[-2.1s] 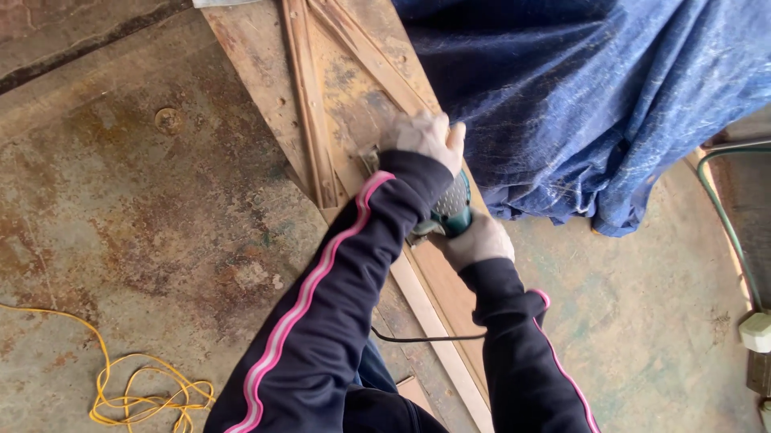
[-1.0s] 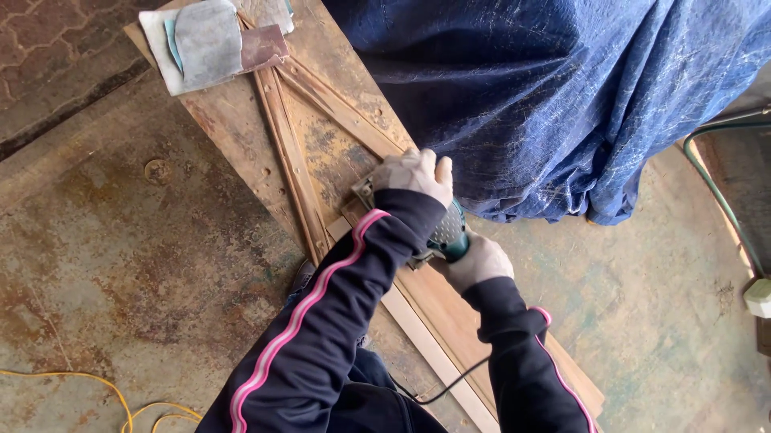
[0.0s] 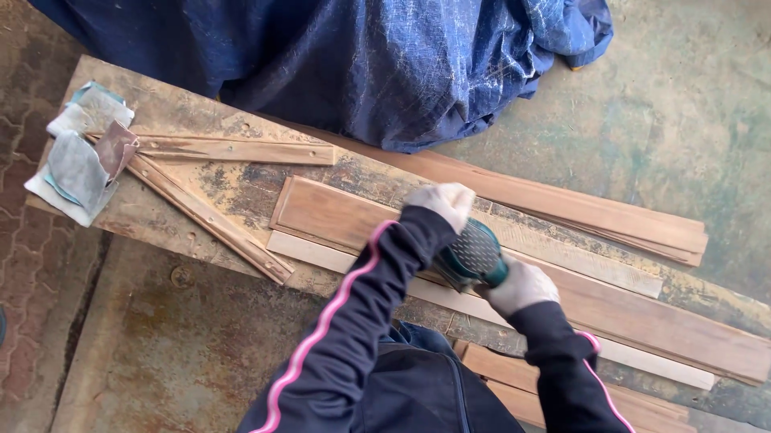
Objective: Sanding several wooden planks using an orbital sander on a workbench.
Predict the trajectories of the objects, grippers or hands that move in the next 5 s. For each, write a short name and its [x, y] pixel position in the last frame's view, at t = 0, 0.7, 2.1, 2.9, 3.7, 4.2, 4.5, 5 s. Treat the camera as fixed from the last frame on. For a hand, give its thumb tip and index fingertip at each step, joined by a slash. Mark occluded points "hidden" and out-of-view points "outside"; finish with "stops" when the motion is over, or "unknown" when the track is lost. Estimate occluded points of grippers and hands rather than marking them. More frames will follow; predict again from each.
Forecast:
teal orbital sander: [467, 253] [415, 228] [657, 338] [576, 286] [696, 343] [655, 342] [581, 321] [498, 298]
left hand: [467, 189]/[463, 196] [408, 171]/[412, 173] [686, 302]/[657, 301] [583, 245]/[566, 245] [721, 304]/[691, 305] [672, 307]/[650, 309] [592, 284]/[579, 285] [494, 257]/[487, 252]
right hand: [471, 285]/[489, 267] [444, 259]/[449, 245] [658, 366]/[667, 342] [602, 310]/[598, 295] [693, 367]/[701, 348] [654, 361]/[657, 336] [592, 341]/[594, 317] [529, 323]/[526, 306]

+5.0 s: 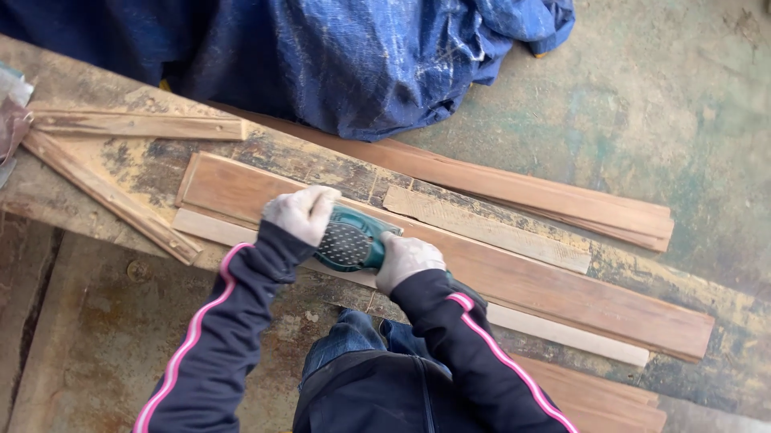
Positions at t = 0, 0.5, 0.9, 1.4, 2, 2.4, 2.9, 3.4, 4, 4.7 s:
teal orbital sander: [347, 241] [443, 261] [589, 297] [502, 272] [449, 255] [585, 293] [477, 236] [340, 207] [539, 256] [599, 298]
left hand: [329, 194]/[333, 193] [435, 217]/[433, 219] [594, 254]/[576, 258] [499, 230]/[491, 233] [440, 212]/[434, 216] [590, 250]/[573, 254] [466, 191]/[454, 200] [318, 155]/[320, 161] [548, 207]/[535, 211] [619, 254]/[600, 254]
right hand: [386, 268]/[388, 252] [472, 289]/[471, 269] [590, 323]/[596, 299] [515, 293]/[521, 273] [465, 281]/[476, 258] [583, 317]/[601, 301] [489, 261]/[502, 245] [368, 233]/[375, 212] [547, 283]/[555, 266] [592, 327]/[610, 313]

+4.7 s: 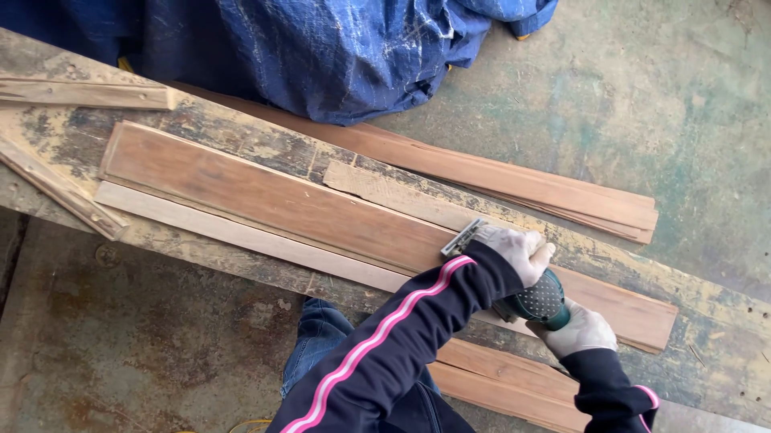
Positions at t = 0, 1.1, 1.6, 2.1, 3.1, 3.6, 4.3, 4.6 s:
teal orbital sander: [534, 295] [343, 238] [545, 290] [536, 315] [206, 215] [369, 260] [446, 247] [342, 214]
left hand: [551, 247]/[537, 248] [333, 187]/[340, 190] [564, 242]/[550, 245] [547, 269]/[528, 273] [174, 157]/[186, 168] [340, 209]/[340, 216] [417, 196]/[411, 206] [309, 154]/[312, 172]
right hand: [526, 325]/[549, 311] [381, 273]/[382, 262] [543, 320]/[558, 305] [533, 342]/[550, 322] [242, 245]/[258, 219] [387, 290]/[407, 267] [462, 280]/[490, 259] [363, 247]/[386, 224]

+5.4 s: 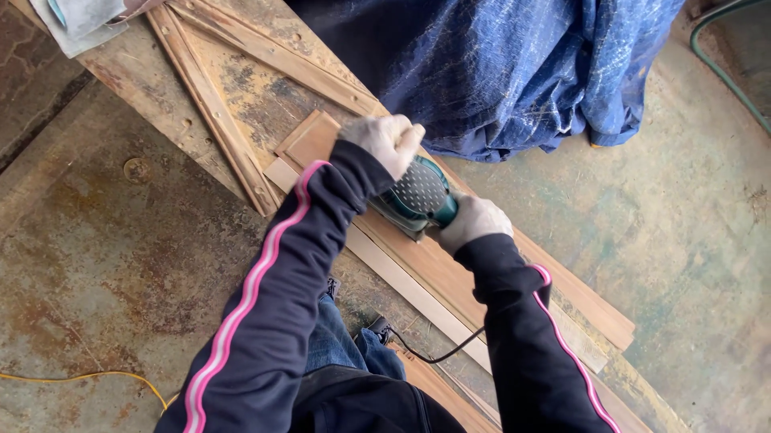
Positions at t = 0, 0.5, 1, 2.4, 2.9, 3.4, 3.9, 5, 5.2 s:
teal orbital sander: [414, 192] [556, 330] [628, 417] [353, 168] [443, 262] [585, 385] [601, 392] [375, 164] [335, 122]
left hand: [422, 128]/[408, 140] [588, 287]/[564, 286] [670, 387]/[644, 378] [353, 97]/[348, 109] [452, 205]/[439, 211] [613, 347]/[590, 341] [633, 361]/[608, 355] [377, 97]/[367, 115] [335, 49]/[333, 66]
right hand: [427, 229]/[446, 213] [545, 358]/[563, 344] outside/[625, 428] [367, 206]/[392, 192] [450, 293]/[464, 273] [569, 403]/[589, 396] [584, 412]/[601, 401] [389, 201]/[407, 183] [354, 170]/[378, 153]

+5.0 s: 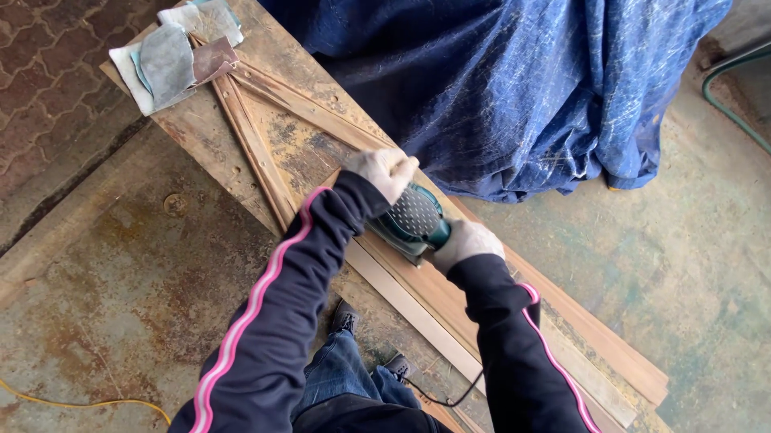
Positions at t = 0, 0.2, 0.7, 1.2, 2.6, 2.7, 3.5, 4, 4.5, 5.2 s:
teal orbital sander: [410, 216] [376, 179] [425, 225] [383, 185] outside [597, 421] [564, 398] outside [565, 411] [485, 298]
left hand: [414, 159]/[404, 173] [380, 120]/[376, 132] [438, 163]/[423, 175] [395, 127]/[386, 139] [657, 408]/[635, 400] [642, 387]/[619, 382] [596, 359]/[584, 354] outside [618, 383]/[596, 374] [536, 252]/[520, 253]
right hand: [421, 251]/[438, 233] [390, 222]/[412, 206] [428, 258]/[447, 246] [393, 228]/[411, 218] outside outside outside/[576, 404] outside outside [472, 326]/[490, 332]

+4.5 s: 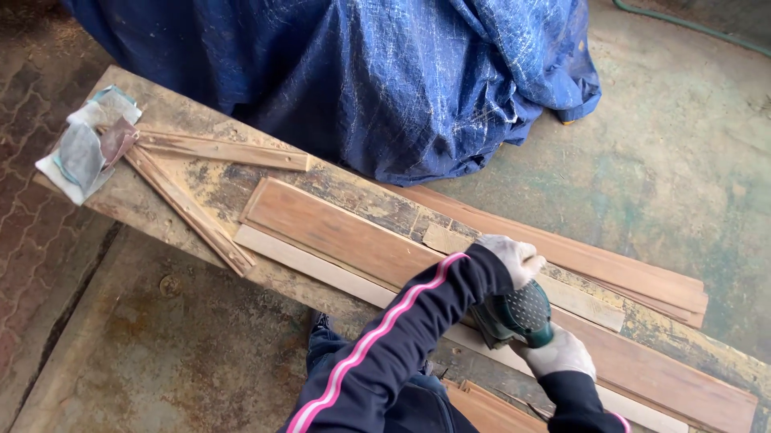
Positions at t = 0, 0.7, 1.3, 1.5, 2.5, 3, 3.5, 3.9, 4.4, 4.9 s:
teal orbital sander: [518, 309] [391, 240] [428, 254] [389, 229] [338, 217] [275, 195] [418, 246] [539, 285] [618, 310] [581, 309]
left hand: [542, 260]/[530, 263] [416, 181]/[412, 189] [462, 202]/[455, 207] [422, 182]/[418, 190] [371, 172]/[371, 181] [297, 151]/[303, 161] [453, 205]/[448, 210] [584, 250]/[570, 252] [667, 275]/[646, 276] [627, 273]/[607, 275]
right hand: [511, 342]/[532, 337] [384, 268]/[411, 267] [409, 279]/[437, 283] [371, 256]/[400, 261] [319, 244]/[347, 248] [276, 238]/[293, 234] [406, 279]/[425, 274] [522, 309]/[539, 312] [598, 331]/[619, 337] [563, 335]/[585, 333]

